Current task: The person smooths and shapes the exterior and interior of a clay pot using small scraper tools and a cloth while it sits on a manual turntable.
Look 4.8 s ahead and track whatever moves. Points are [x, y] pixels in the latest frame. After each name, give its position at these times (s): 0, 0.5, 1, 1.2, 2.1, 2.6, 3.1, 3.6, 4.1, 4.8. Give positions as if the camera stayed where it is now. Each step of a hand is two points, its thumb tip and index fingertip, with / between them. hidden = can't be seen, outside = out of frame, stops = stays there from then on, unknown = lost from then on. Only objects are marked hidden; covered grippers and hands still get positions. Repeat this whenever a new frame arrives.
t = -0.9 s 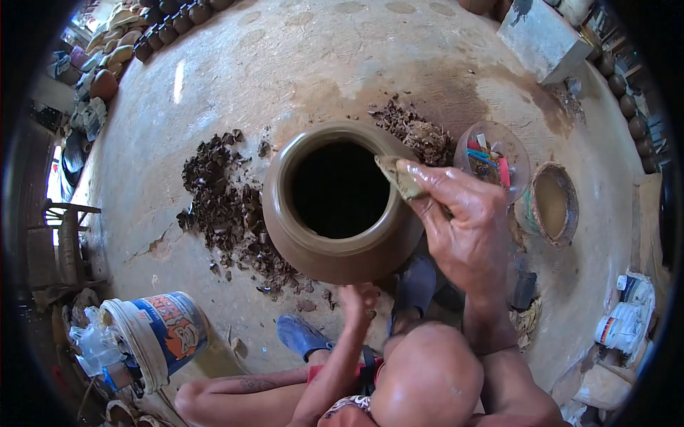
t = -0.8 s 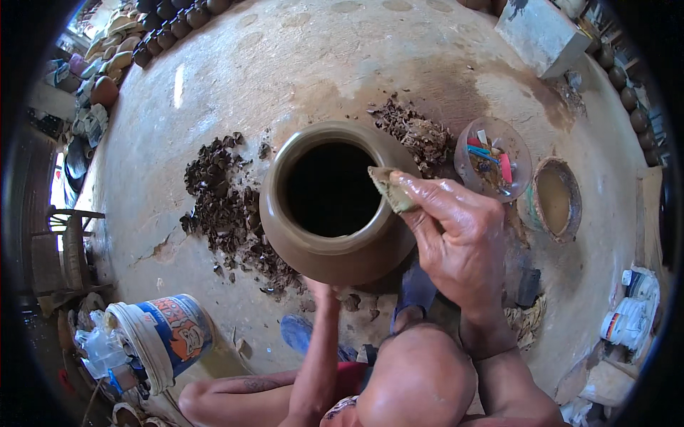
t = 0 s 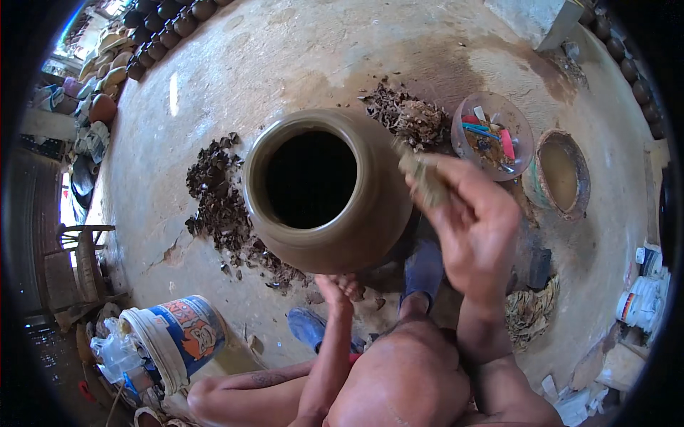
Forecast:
brown clay pot: [327, 190] [322, 188] [320, 183] [312, 182] [315, 174] [321, 170] [321, 180] [316, 179] [313, 175] [289, 168]
small folded muddy cloth: [421, 177] [395, 151] [405, 163] [393, 172] [389, 191] [389, 197] [382, 203] [372, 205] [351, 234] [498, 236]
dark round turntable: [374, 254] [368, 250] [363, 246] [355, 241] [353, 236] [358, 237] [358, 236] [346, 229] [358, 202] [354, 203]
left hand: [319, 263]/[327, 259] [304, 248]/[306, 246] [309, 248]/[322, 245] [351, 259]/[361, 258] [350, 248]/[371, 252] [333, 247]/[355, 242] [323, 244]/[342, 243] [332, 253]/[348, 251] [301, 244]/[311, 242] [289, 235]/[302, 237]
right hand: [411, 200]/[408, 167] [396, 164]/[398, 159] [402, 173]/[408, 175] [399, 184]/[405, 186] [398, 200]/[405, 199] [392, 207]/[399, 207] [393, 210]/[398, 208] [378, 216]/[386, 210] [368, 247]/[369, 238] [493, 235]/[500, 226]

